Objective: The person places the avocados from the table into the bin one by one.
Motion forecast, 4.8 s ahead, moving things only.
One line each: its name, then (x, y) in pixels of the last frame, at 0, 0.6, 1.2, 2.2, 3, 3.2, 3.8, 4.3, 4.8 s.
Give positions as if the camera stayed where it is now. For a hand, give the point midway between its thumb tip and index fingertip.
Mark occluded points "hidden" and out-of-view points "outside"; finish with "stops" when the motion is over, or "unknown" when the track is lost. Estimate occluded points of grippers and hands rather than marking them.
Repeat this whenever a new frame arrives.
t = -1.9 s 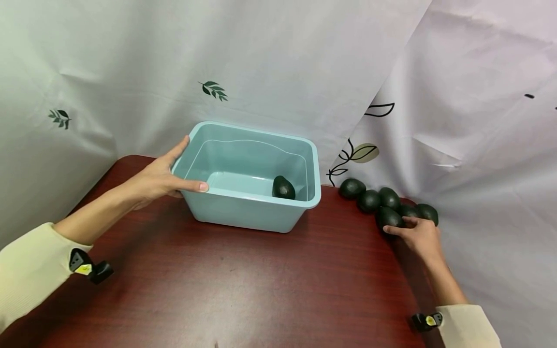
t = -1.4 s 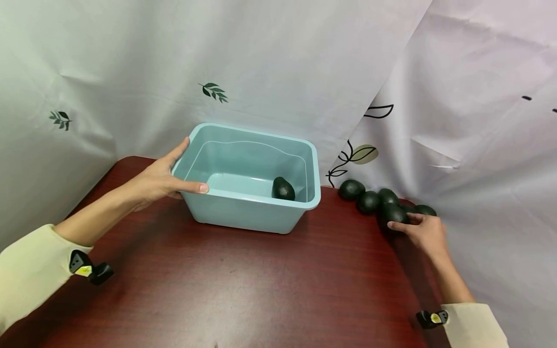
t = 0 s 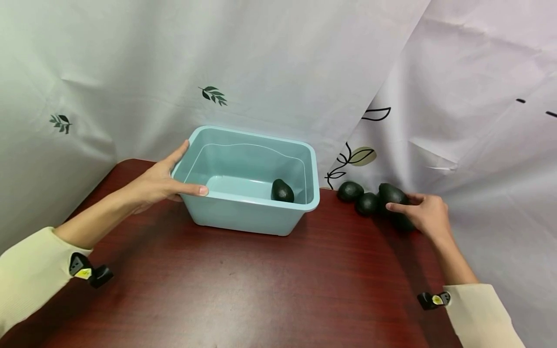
dark green avocado: (393, 197) (387, 189) (376, 181) (359, 172) (349, 160) (346, 158) (340, 151) (334, 146) (326, 142)
right hand: (397, 200) (389, 192) (377, 184) (359, 176) (351, 163) (347, 162) (341, 153) (333, 148) (325, 144)

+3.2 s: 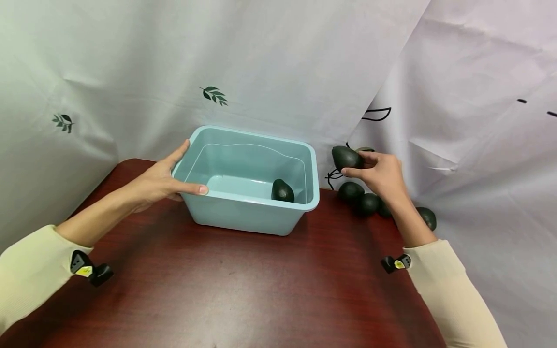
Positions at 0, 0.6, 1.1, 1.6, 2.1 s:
dark green avocado: (346, 159) (340, 151) (334, 146) (326, 142) (313, 141)
right hand: (347, 162) (341, 154) (333, 148) (325, 144) (313, 144)

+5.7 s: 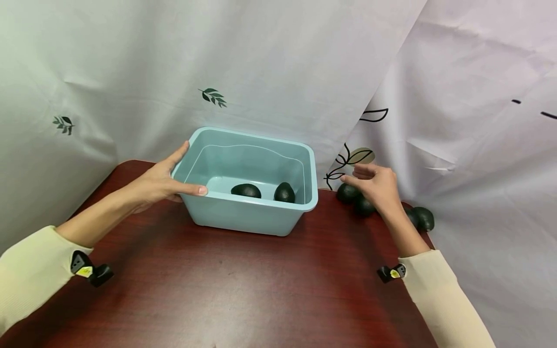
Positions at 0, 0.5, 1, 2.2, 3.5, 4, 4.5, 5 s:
dark green avocado: (364, 206) (364, 206) (364, 206) (366, 205) (366, 203) (369, 201) (373, 195) (373, 187)
right hand: (346, 171) (352, 180) (358, 187) (371, 202) (367, 209) (370, 209) (370, 202) (371, 191)

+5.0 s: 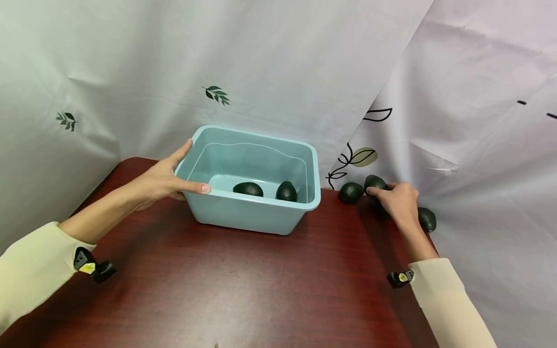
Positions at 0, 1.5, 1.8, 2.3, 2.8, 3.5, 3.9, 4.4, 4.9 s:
dark green avocado: (376, 187) (368, 158) (362, 156) (355, 154) (347, 150) (322, 147) (309, 148) (291, 176) (287, 187)
right hand: (373, 191) (366, 158) (359, 156) (349, 157) (341, 153) (315, 151) (303, 155) (297, 153) (302, 152)

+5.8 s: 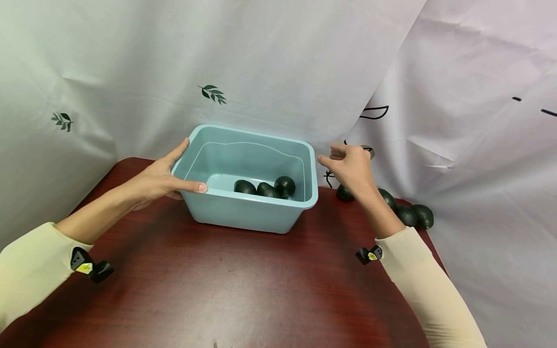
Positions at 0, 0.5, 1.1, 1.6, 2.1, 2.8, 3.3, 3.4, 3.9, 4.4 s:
right hand: (322, 151) (331, 158) (344, 164) (353, 169) (365, 173) (379, 181) (385, 185) (386, 186) (387, 192) (380, 202)

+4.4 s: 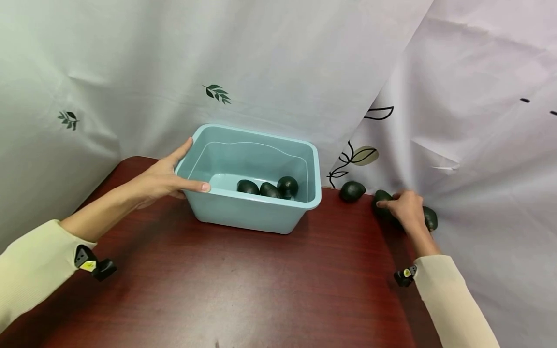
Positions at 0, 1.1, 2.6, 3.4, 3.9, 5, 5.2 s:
dark green avocado: (384, 202) (385, 198) (378, 172) (357, 158) (349, 150) (323, 144) (315, 143)
right hand: (384, 203) (386, 197) (379, 171) (356, 158) (348, 152) (320, 147) (312, 146)

